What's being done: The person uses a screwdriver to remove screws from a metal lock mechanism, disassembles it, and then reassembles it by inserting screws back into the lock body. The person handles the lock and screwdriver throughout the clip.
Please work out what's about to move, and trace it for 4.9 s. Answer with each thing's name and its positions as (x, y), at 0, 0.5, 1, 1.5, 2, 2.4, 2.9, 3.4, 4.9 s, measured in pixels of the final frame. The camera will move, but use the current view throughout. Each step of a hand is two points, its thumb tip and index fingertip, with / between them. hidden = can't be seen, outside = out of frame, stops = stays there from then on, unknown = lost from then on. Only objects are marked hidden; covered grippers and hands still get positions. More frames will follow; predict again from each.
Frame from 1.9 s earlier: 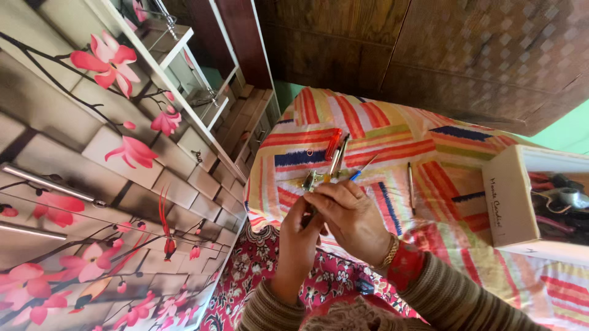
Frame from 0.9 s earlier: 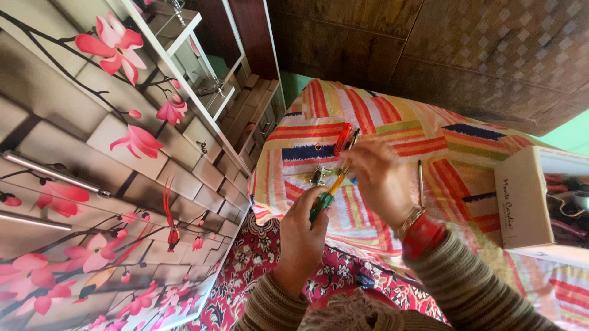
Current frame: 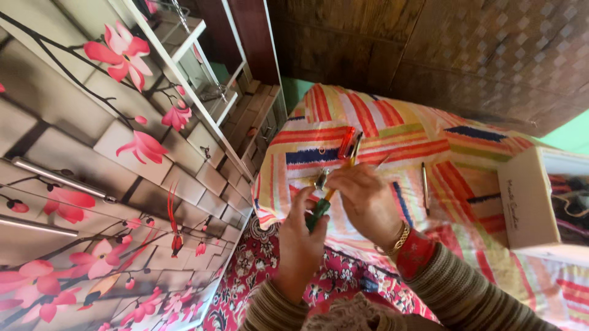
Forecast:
green and yellow screwdriver: (326, 200) (343, 197) (353, 180) (360, 181) (376, 172) (387, 163) (442, 144) (469, 130) (442, 107)
yellow cloth: hidden hidden hidden (387, 138) (381, 143) (429, 128) (453, 130) hidden (433, 121)
left hand: (325, 217)/(311, 187) (334, 213)/(348, 210) (352, 205)/(350, 203) (361, 203)/(360, 189) (373, 193)/(370, 178) (381, 182)/(381, 181) (436, 168)/(435, 150) (451, 150)/(460, 155) (443, 143)/(437, 119)
right hand: (347, 187)/(334, 180) (358, 176)/(349, 166) (370, 156)/(365, 144) (370, 159)/(371, 154) (388, 141)/(387, 134) (434, 132)/(448, 117) (461, 103)/(449, 104) (502, 92)/(497, 92) (431, 134)/(415, 128)

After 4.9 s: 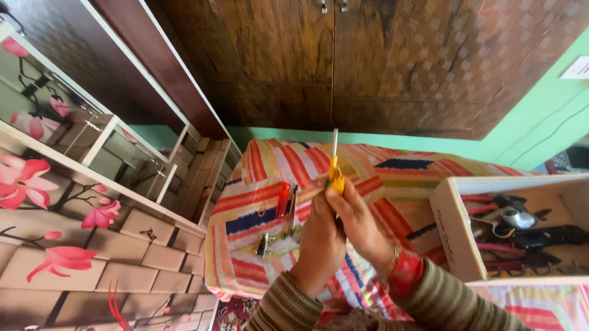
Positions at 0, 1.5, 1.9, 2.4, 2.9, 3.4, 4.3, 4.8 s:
green and yellow screwdriver: (333, 175) (336, 149) (339, 127) (338, 131) (395, 98) (375, 75) (320, 133) (260, 126)
yellow cloth: (338, 182) (350, 157) (347, 132) (342, 136) (403, 107) (383, 88) (342, 137) (329, 219)
left hand: (343, 210)/(331, 188) (311, 153)/(308, 149) (444, 222)/(428, 199) (444, 236)/(423, 226) (419, 243)/(420, 233) (442, 245)/(433, 225) (325, 135)/(334, 132) (263, 119)/(268, 117)
right hand: (337, 196)/(324, 190) (344, 159)/(342, 169) (339, 131)/(350, 135) (340, 134)/(353, 133) (395, 103)/(392, 108) (382, 93)/(379, 95) (333, 136)/(325, 140) (324, 226)/(315, 216)

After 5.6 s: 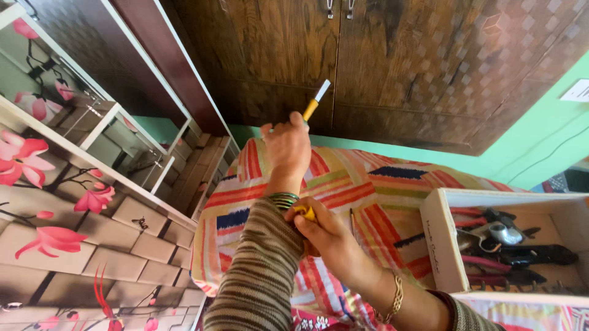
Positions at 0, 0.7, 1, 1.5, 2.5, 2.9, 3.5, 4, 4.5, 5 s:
green and yellow screwdriver: (305, 118) (307, 142) (273, 127) (229, 119) (328, 192) (331, 206) (316, 208) (316, 204) (317, 217) (301, 200)
yellow cloth: (306, 217) (261, 235) (267, 236) (298, 249) (335, 169) (356, 171) (335, 203) (336, 199) (332, 224) (311, 208)
left hand: (304, 128)/(298, 128) (301, 147)/(301, 148) (279, 127)/(276, 136) (234, 115)/(239, 118) (317, 201)/(329, 199) (324, 208)/(327, 217) (295, 196)/(303, 194) (312, 194)/(312, 194) (314, 199)/(316, 203) (293, 180)/(298, 190)
right hand: (298, 220)/(287, 219) (268, 236)/(256, 215) (272, 239)/(271, 223) (293, 258)/(290, 256) (333, 167)/(321, 169) (366, 151)/(347, 158) (328, 202)/(320, 206) (336, 197)/(321, 205) (323, 236)/(314, 233) (306, 216)/(312, 197)

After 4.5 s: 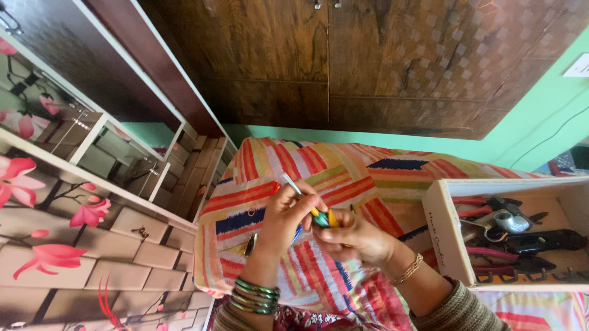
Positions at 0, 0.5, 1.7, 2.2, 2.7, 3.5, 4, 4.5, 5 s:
green and yellow screwdriver: (316, 213) (298, 196) (301, 202) (311, 212) (317, 215) (328, 194) (330, 215) (325, 203) (330, 196)
yellow cloth: (331, 219) (309, 204) (314, 212) (322, 219) (331, 209) (344, 194) (330, 198) (332, 189) (324, 200)
left hand: (311, 195)/(314, 198) (288, 176)/(294, 186) (284, 184)/(287, 186) (301, 193)/(305, 194) (294, 189)/(302, 190) (326, 205)/(324, 190) (314, 209)/(328, 220) (298, 209)/(323, 223) (318, 213)/(323, 208)
right hand: (323, 232)/(314, 230) (304, 212)/(309, 192) (307, 220)/(315, 206) (308, 228)/(311, 215) (322, 205)/(322, 234) (340, 192)/(326, 194) (320, 201)/(333, 191) (328, 190)/(322, 184) (336, 196)/(329, 189)

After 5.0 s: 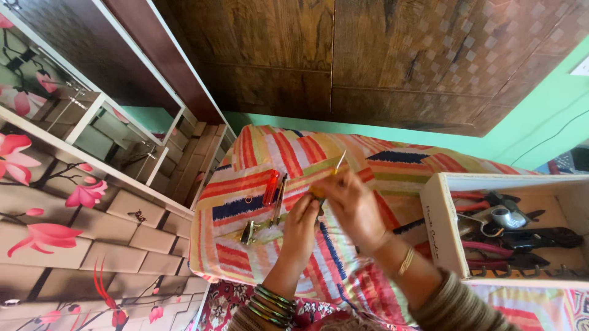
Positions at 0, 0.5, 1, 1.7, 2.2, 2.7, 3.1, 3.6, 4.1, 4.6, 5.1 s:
green and yellow screwdriver: (326, 188) (385, 203) (521, 236) (489, 250) stops
small blue screwdriver: (295, 220) (295, 220) (295, 220) (295, 220) (295, 220) (290, 231) (290, 227) (290, 221) (250, 234) (224, 264) (212, 275)
yellow cloth: (318, 191) (420, 176) outside (442, 195) (324, 215) (298, 221) (285, 237) (315, 202) (275, 226) (272, 233) (263, 237)
left hand: (313, 205)/(318, 200) (375, 227)/(376, 199) (454, 244)/(456, 226) (325, 199)/(332, 191) (234, 210)/(244, 200) (222, 226)/(232, 218) (277, 232)/(289, 223) (290, 232)/(296, 219) (261, 242)/(267, 225) (238, 264)/(239, 253) (230, 275)/(232, 269)
right hand: (331, 188)/(324, 180) (410, 179)/(412, 166) (576, 224)/(580, 219) (433, 205)/(444, 191) (325, 224)/(321, 210) (301, 225)/(296, 215) (289, 243)/(277, 223) (316, 218)/(306, 190) (287, 224)/(266, 217) (268, 229)/(266, 227) (259, 234)/(257, 238)

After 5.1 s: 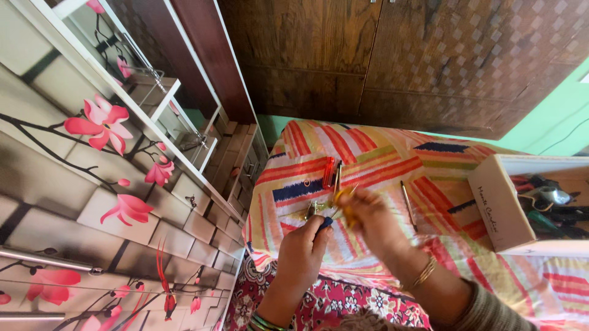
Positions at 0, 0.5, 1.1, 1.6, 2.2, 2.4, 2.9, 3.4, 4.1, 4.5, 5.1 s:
small blue screwdriver: (330, 219) (334, 224) (335, 224) (337, 222) (341, 220) (347, 216) (341, 214) (332, 224) (333, 240) (334, 242) (329, 234)
yellow cloth: (347, 203) (358, 203) (362, 203) (347, 215) (366, 206) (347, 220) (336, 219) (338, 229) (341, 241) stops
left hand: (328, 230)/(325, 227) (333, 233)/(330, 229) (333, 232)/(331, 229) (333, 230)/(330, 228) (321, 223)/(329, 227) (329, 226)/(328, 221) (330, 227)/(333, 223) (323, 219)/(331, 217) (319, 216)/(311, 227) (319, 216)/(310, 228) (314, 216)/(320, 221)
right hand: (343, 200)/(341, 204) (356, 202)/(349, 203) (356, 203)/(351, 206) (352, 207)/(349, 207) (363, 202)/(360, 203) (354, 209)/(354, 211) (339, 223)/(328, 219) (339, 231)/(331, 239) (335, 244)/(333, 256) stops

